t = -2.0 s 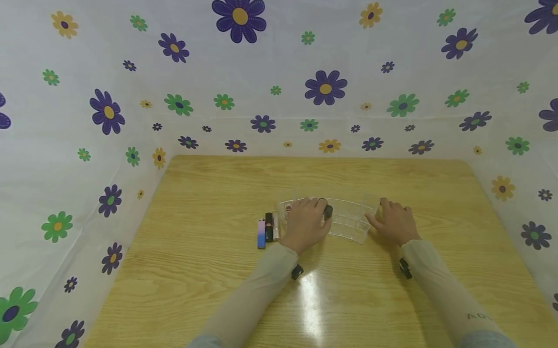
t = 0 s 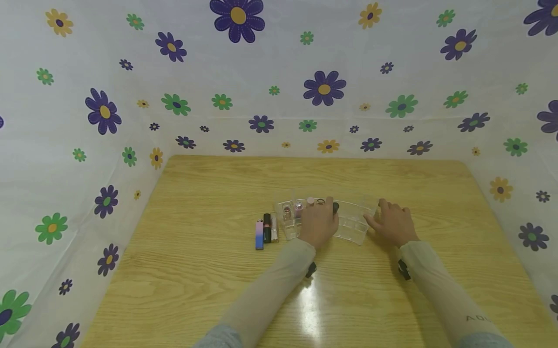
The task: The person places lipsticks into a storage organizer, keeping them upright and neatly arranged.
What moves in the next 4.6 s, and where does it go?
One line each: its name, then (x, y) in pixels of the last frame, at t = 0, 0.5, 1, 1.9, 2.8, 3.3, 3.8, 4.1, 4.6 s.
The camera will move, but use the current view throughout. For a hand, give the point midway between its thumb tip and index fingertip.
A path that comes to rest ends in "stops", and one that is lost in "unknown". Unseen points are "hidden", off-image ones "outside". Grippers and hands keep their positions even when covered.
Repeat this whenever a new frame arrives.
left hand: (320, 207) (319, 207) (319, 206) (309, 208) (268, 221) (252, 222) stops

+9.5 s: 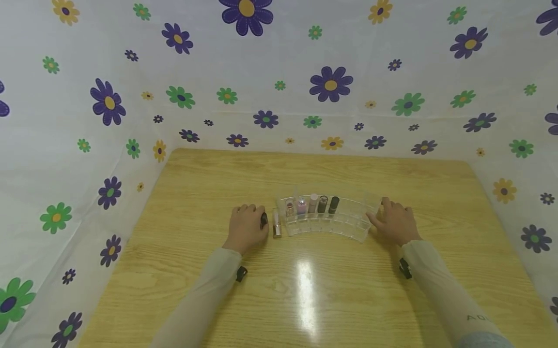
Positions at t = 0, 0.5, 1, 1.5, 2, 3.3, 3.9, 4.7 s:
black lipstick with a pink band: (263, 219) (264, 220) (273, 215) (304, 216) (337, 216) (360, 205) (357, 209) (355, 213)
left hand: (258, 215) (259, 217) (267, 213) (296, 213) (326, 214) (345, 207) (343, 209) (311, 219)

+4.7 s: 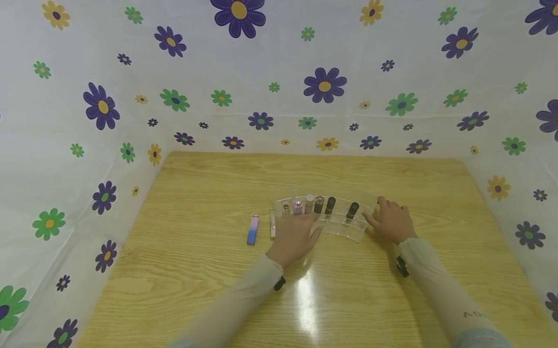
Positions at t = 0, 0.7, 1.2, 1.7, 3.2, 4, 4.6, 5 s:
pink and blue gradient lipstick: (253, 230) (253, 230) (253, 230) (254, 228) (255, 223) (252, 218) stops
left hand: (307, 220) (240, 218) (241, 223) (245, 222) (246, 223) (244, 218) (242, 212) (243, 214)

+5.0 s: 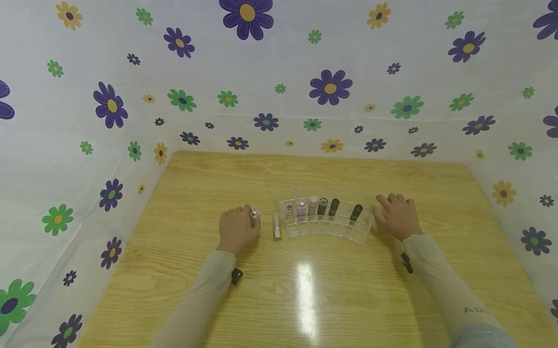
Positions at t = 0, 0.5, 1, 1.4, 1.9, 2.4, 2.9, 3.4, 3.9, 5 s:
pink and blue gradient lipstick: (255, 217) (254, 218) (253, 218) (256, 214) (274, 215) (306, 211) (333, 211) (343, 209) (349, 208) (349, 208)
left hand: (247, 214) (246, 215) (246, 216) (249, 213) (266, 213) (296, 211) (321, 210) (331, 208) (336, 207) (334, 212)

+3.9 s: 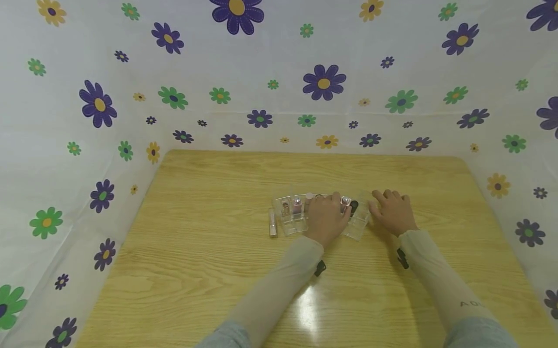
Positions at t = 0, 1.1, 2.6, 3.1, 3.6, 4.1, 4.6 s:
left hand: (331, 204) (329, 209) (312, 227) (277, 224) (260, 216) stops

